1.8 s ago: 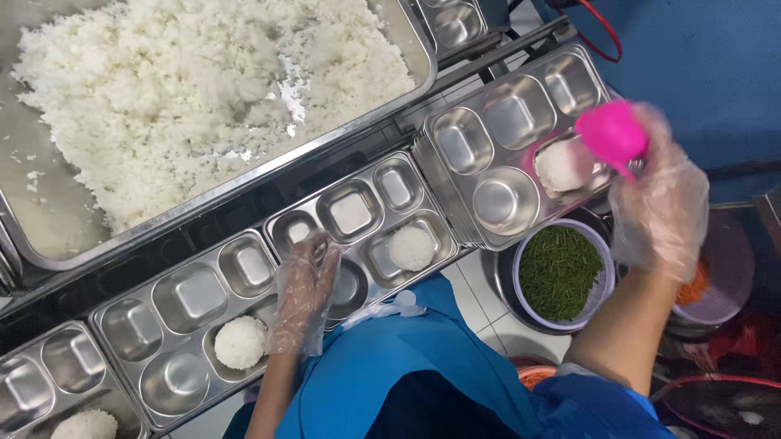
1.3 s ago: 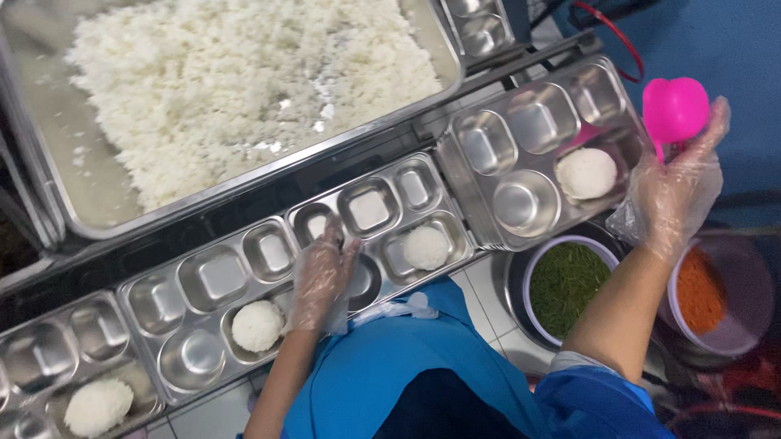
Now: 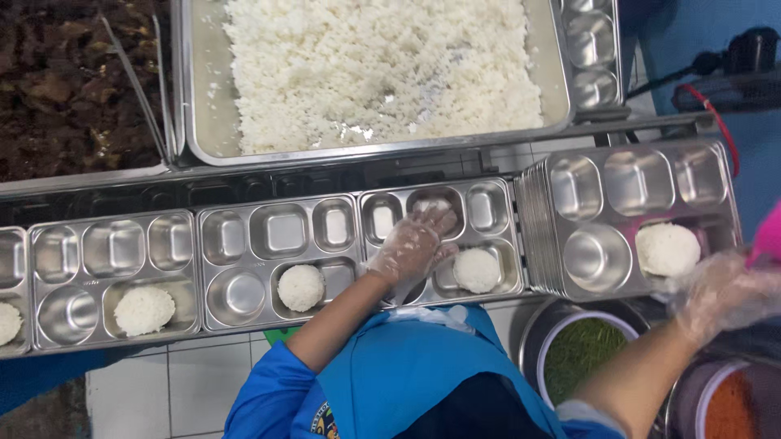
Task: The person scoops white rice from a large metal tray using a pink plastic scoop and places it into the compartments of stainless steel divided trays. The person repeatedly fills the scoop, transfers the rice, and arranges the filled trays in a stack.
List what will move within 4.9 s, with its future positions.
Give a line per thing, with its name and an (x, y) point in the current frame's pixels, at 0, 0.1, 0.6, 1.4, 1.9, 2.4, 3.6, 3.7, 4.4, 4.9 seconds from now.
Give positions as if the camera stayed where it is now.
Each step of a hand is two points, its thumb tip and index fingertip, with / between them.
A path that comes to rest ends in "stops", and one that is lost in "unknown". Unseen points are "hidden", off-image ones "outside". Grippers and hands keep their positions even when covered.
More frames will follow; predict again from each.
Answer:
pink plastic scoop: (770, 237) (758, 260) (402, 204) (375, 209) (380, 214) (379, 221) (384, 210) stops
left hand: (454, 252)/(450, 218) (449, 255)/(446, 223) (407, 246)/(391, 222) (388, 247)/(381, 228) (387, 267)/(382, 242) (388, 254)/(367, 214) (404, 249)/(375, 203) (404, 249)/(384, 205) (390, 244)/(372, 206) (392, 243)/(371, 208)
right hand: (737, 258)/outside (731, 266)/outside (403, 225)/(426, 175) (389, 241)/(402, 204) (389, 244)/(405, 207) (388, 251)/(401, 215) (381, 252)/(392, 206) (380, 249)/(394, 204) (385, 244)/(393, 210) (391, 243)/(392, 210)

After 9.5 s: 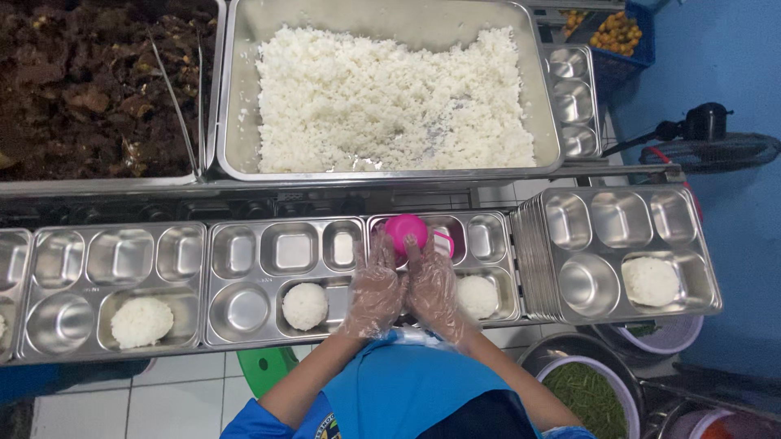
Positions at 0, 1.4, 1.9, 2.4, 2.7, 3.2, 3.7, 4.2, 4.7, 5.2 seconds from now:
pink plastic scoop: (406, 234) (407, 240) (407, 239) (403, 238) (403, 237) (402, 237) (400, 238) (399, 253) (428, 257) (649, 251)
steel divided tray: (443, 268) (443, 268) (443, 268) (443, 268) (443, 268) (443, 268) (443, 268) (439, 277) (445, 275) (338, 280)
steel divided tray: (288, 282) (288, 282) (288, 282) (288, 282) (288, 282) (288, 282) (288, 282) (288, 282) (288, 282) (176, 298)
left hand: (408, 277)/(394, 239) (402, 273)/(391, 238) (399, 271)/(392, 235) (390, 267)/(378, 233) (392, 267)/(379, 231) (390, 266)/(375, 231) (387, 264)/(377, 235) (388, 271)/(376, 232) (406, 272)/(403, 243) (309, 249)/(298, 241)
right hand: (407, 275)/(417, 237) (400, 272)/(408, 241) (399, 271)/(406, 239) (398, 275)/(404, 242) (397, 273)/(400, 239) (396, 269)/(398, 239) (396, 273)/(397, 237) (397, 279)/(409, 223) (438, 278)/(445, 230) (611, 263)/(632, 233)

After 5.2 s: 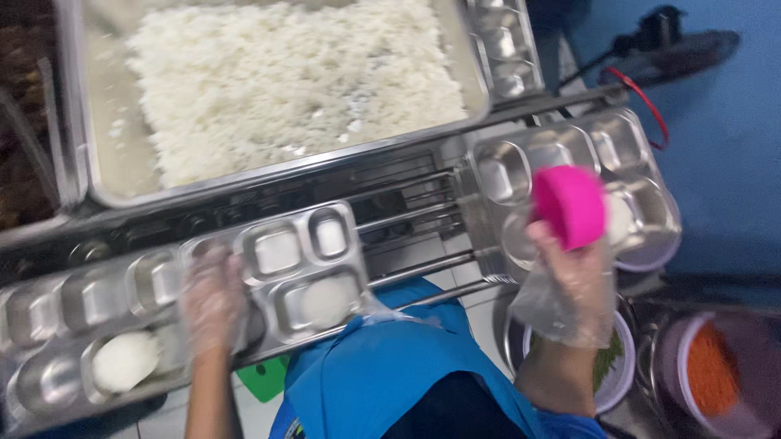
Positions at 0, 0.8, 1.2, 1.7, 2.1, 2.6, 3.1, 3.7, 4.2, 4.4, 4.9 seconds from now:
pink plastic scoop: (569, 207) (672, 155) (662, 160) (706, 156) (530, 215) (417, 225) (357, 111) (291, 140) (288, 97) (282, 77) (283, 82)
steel divided tray: (273, 287) (183, 312) stops
steel divided tray: (574, 195) (560, 193) (565, 195) (581, 199) (428, 231) (356, 263) stops
steel divided tray: (88, 341) (4, 345) stops
molded white rice portion: hidden hidden hidden hidden hidden hidden hidden hidden (266, 91) (268, 80) (274, 55)
left hand: (234, 260)/(224, 253) (378, 256)/(389, 254) (495, 238)/(494, 231) (498, 234)/(500, 234) (319, 256)/(330, 229) (290, 269)/(259, 255) (241, 119)/(206, 98) (230, 113)/(210, 100) (296, 97)/(225, 34) (292, 42)/(241, 9) (222, 22)/(221, 0)
right hand: (529, 228)/(553, 190) (643, 176)/(671, 161) (635, 180)/(668, 170) (672, 180)/(689, 171) (513, 244)/(558, 180) (412, 246)/(436, 208) (367, 122)/(368, 83) (279, 142)/(285, 136) (267, 61)/(264, 79) (267, 58)/(259, 48) (267, 54)/(278, 47)

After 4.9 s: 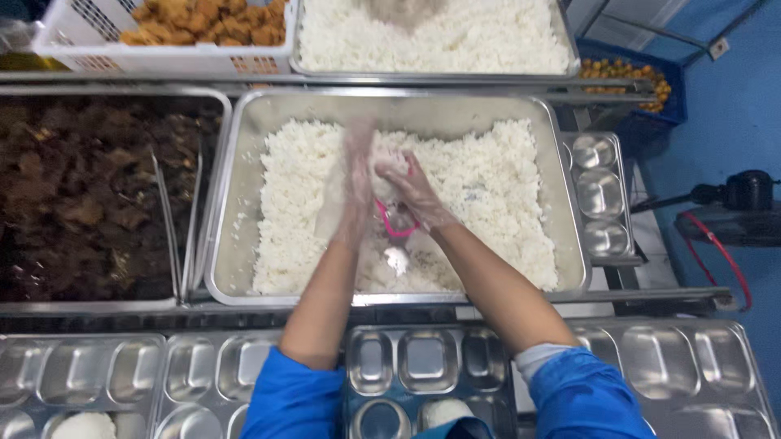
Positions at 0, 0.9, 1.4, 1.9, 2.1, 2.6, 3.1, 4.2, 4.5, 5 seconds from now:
pink plastic scoop: (390, 189) (390, 171) (392, 178) (385, 165) (392, 167) (393, 195) (391, 189) (578, 181) outside outside
molded white rice portion: (389, 168) (388, 168) (387, 165) (385, 163) (389, 165) (387, 179) (385, 191) (583, 177) outside (721, 438)
left hand: (354, 143)/(354, 119) (357, 136)/(358, 110) (388, 140)/(371, 152) (380, 143)/(390, 134) (363, 137)/(391, 133) (391, 146)/(383, 160) (351, 138)/(380, 161) (350, 159)/(339, 154) (445, 212)/(445, 206) (570, 380)/(563, 365)
right hand: (385, 169)/(390, 154) (392, 146)/(384, 141) (396, 151)/(372, 147) (386, 150)/(396, 145) (387, 147)/(391, 144) (401, 145)/(373, 150) (376, 166)/(381, 166) (575, 210)/(548, 186) outside/(767, 359) outside

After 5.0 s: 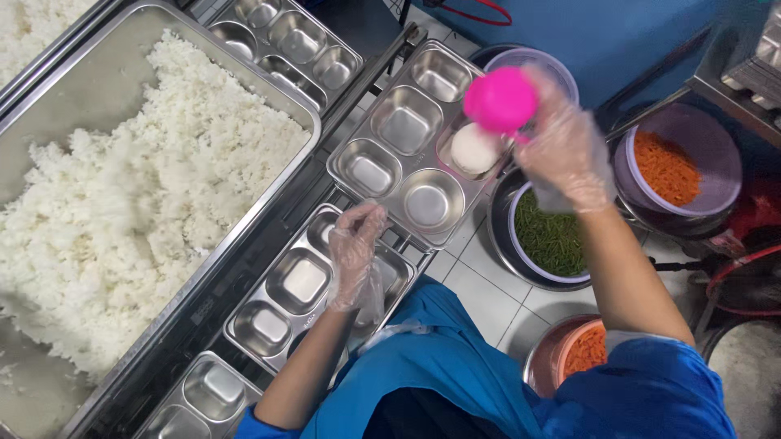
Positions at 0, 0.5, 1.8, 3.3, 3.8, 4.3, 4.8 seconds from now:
pink plastic scoop: (500, 101) (508, 44) (310, 272) (353, 259) (261, 371) (382, 200) (538, 13)
steel divided tray: (201, 409) (201, 409) (201, 409) (201, 409) outside outside outside
steel divided tray: (320, 293) (320, 293) (308, 329) (303, 330) (217, 431) outside outside
steel divided tray: (417, 141) (428, 137) (411, 180) (411, 180) (411, 180) (411, 180) (430, 138)
left hand: (379, 214)/(375, 205) (378, 220)/(371, 203) (293, 331)/(271, 308) (270, 327)/(227, 312) (198, 390)/(156, 390) (282, 309)/(279, 294) (398, 223)/(396, 207)
right hand: (512, 129)/(527, 62) (521, 78)/(532, 54) (315, 294)/(318, 251) (341, 299)/(351, 289) (281, 414)/(287, 382) (376, 270)/(351, 230) (500, 58)/(521, 71)

